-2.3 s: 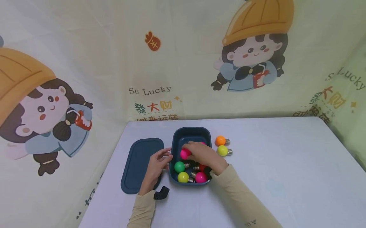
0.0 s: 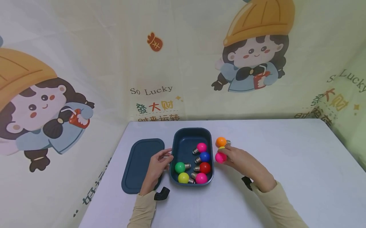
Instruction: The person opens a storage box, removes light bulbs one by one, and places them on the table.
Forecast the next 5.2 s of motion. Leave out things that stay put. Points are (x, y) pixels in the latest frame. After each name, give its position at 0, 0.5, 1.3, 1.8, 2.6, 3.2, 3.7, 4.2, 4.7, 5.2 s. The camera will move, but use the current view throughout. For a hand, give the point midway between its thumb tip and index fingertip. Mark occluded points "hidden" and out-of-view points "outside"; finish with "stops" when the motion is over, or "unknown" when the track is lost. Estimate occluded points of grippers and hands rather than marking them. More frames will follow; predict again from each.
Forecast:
pink light bulb: (221, 158) (224, 162) (225, 163) (224, 162) (224, 165) stops
right hand: (222, 162) (226, 165) (228, 165) (228, 164) (228, 163) (223, 163) (211, 161) (196, 163) (185, 165) (178, 166)

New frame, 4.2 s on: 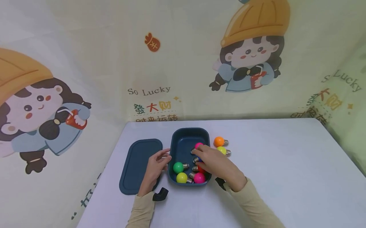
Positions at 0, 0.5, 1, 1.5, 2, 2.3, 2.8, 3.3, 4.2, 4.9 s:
green light bulb: (179, 167) (179, 167) (179, 167) (177, 167) (177, 167) (177, 166) (178, 163) (183, 160) (197, 157) (210, 160)
right hand: (194, 162) (183, 165) (176, 166) (175, 169) (175, 168) (176, 169) (176, 166) (181, 163) (196, 161) (211, 164)

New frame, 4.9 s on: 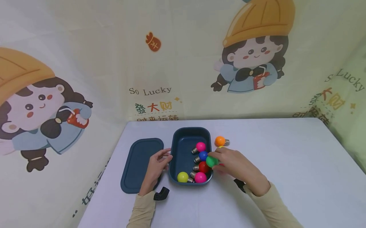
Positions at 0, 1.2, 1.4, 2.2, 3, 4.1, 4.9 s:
green light bulb: (212, 161) (226, 169) (226, 171) (227, 174) stops
right hand: (213, 166) (227, 174) (228, 176) (229, 179) (229, 176) (229, 173) (227, 173)

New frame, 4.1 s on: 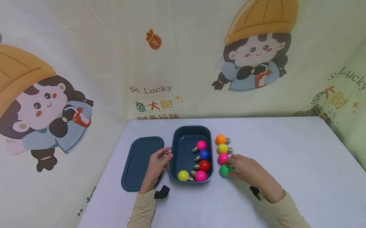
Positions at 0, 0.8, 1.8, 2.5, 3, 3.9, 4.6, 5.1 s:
right hand: (229, 172) (227, 172) (206, 172) (190, 174) (184, 177) (181, 178) stops

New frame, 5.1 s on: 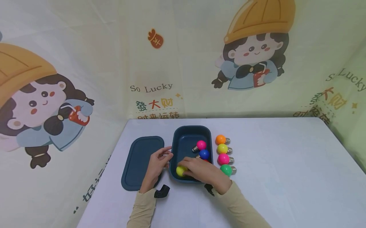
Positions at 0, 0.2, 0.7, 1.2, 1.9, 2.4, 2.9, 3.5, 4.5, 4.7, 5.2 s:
yellow light bulb: (182, 170) (184, 169) (194, 166) (209, 166) (225, 174) (229, 179) (229, 184) (229, 183) stops
right hand: (180, 174) (182, 172) (194, 171) (210, 171) (225, 181) (230, 186) (230, 190) (229, 188) (229, 180) (227, 177) (221, 169)

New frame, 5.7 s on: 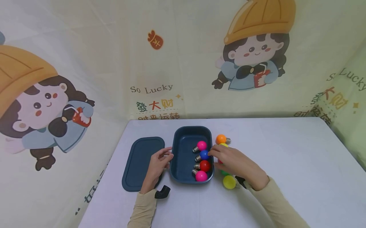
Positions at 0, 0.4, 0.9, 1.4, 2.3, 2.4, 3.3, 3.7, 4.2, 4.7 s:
pink light bulb: (201, 146) (201, 146) (201, 146) (200, 146) (200, 146) (200, 146) (202, 142) (208, 142) (217, 141) (230, 141)
right hand: (213, 163) (207, 158) (200, 151) (197, 148) (198, 148) (198, 148) (201, 146) (208, 145) (218, 146) (230, 146)

